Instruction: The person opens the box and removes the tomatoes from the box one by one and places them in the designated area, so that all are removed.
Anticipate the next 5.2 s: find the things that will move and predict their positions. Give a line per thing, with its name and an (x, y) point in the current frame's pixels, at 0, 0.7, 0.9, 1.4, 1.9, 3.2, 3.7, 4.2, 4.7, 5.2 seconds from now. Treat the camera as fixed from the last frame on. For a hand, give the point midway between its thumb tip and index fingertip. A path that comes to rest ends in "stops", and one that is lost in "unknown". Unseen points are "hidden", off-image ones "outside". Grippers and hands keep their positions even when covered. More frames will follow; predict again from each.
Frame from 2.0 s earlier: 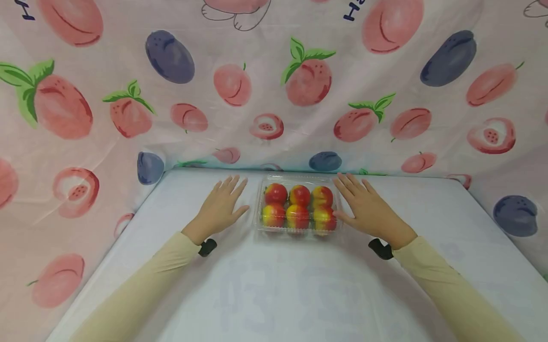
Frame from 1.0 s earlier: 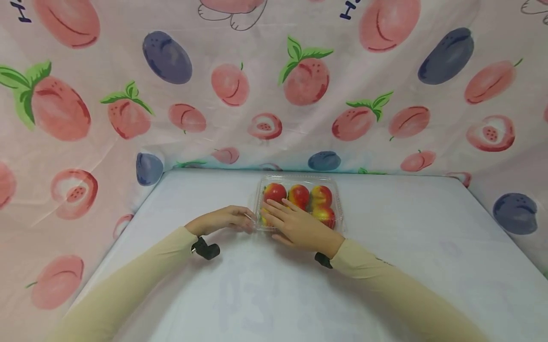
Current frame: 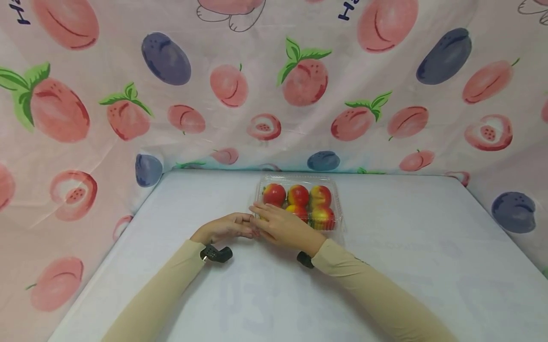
left hand: (259, 230) (257, 229) (256, 230) (259, 224) (259, 226) (261, 224) (260, 221) stops
right hand: (255, 227) (256, 223) (259, 220) (259, 219) (260, 221) (257, 223) (271, 214) (279, 216) (305, 213) (324, 213)

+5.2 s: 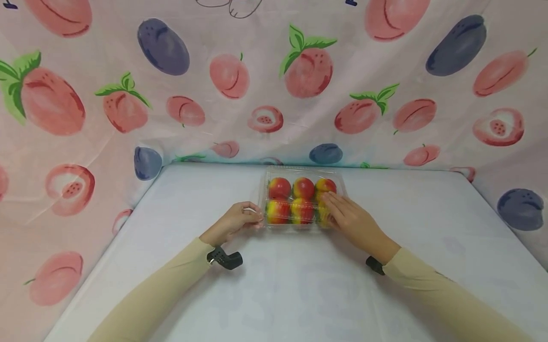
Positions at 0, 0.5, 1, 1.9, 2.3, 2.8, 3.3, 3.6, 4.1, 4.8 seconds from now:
left hand: (263, 215) (263, 214) (263, 214) (276, 206) (295, 214) (307, 215) (328, 218) (337, 220) (342, 223) (342, 224)
right hand: (327, 209) (337, 210) (341, 208) (338, 210) (347, 211) (354, 210) (351, 215) (349, 218) (349, 222) (347, 224)

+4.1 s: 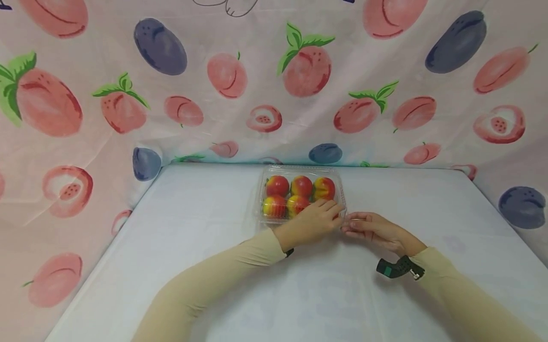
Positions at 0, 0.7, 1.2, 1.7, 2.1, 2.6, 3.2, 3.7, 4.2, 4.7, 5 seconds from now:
clear plastic clamshell box: (301, 197) (298, 196) (299, 196) (301, 196) (301, 196) (300, 195) (300, 195) (301, 203) (299, 214) (302, 219) (302, 220)
left hand: (342, 222) (341, 224) (347, 224) (338, 223) (312, 213) (278, 183) (269, 157) (269, 136) (261, 127) (260, 144) (260, 161)
right hand: (349, 222) (346, 224) (343, 225) (343, 227) (345, 222) (348, 202) (341, 200) (345, 211) (346, 218) (348, 222) (348, 223)

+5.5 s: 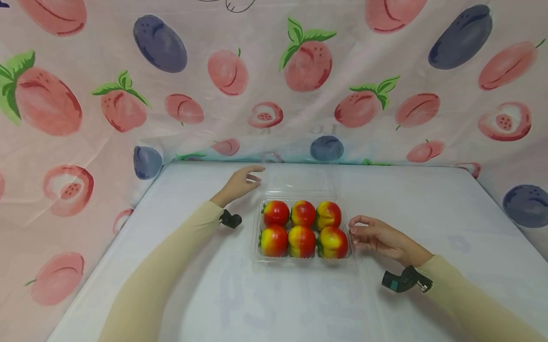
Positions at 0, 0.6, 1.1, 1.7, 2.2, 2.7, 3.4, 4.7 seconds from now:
red and yellow tomato: (276, 213) (276, 213) (276, 213) (276, 213) (276, 213) (285, 209) stops
left hand: (264, 176) (265, 184) (267, 184) (268, 182) (275, 198) (283, 210) (287, 212) (291, 209)
right hand: (351, 227) (352, 227) (352, 213) (354, 208) stops

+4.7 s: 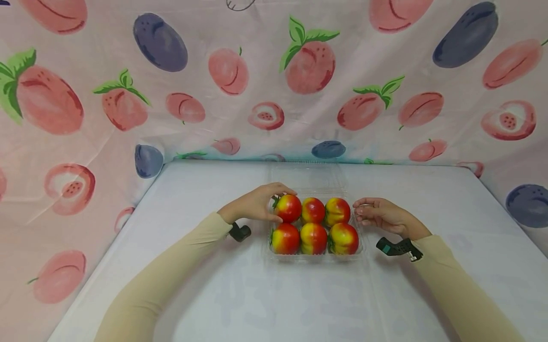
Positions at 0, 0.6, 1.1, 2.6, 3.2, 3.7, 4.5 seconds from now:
red and yellow tomato: (288, 208) (290, 207) (289, 207) (249, 180) (246, 184) stops
left hand: (291, 208) (292, 207) (292, 206) (256, 179) (252, 184) stops

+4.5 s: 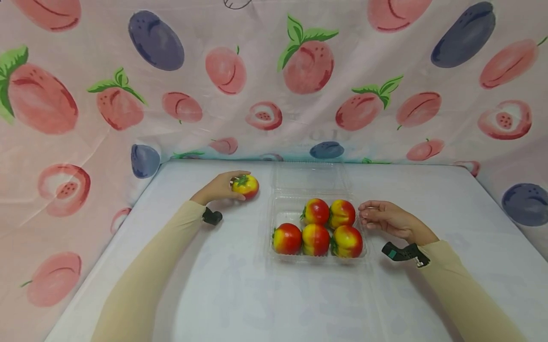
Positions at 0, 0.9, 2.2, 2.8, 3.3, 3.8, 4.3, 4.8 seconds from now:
left hand: (249, 186) (249, 184) (241, 172) (260, 190) (278, 220) (288, 237) (291, 239) (291, 232)

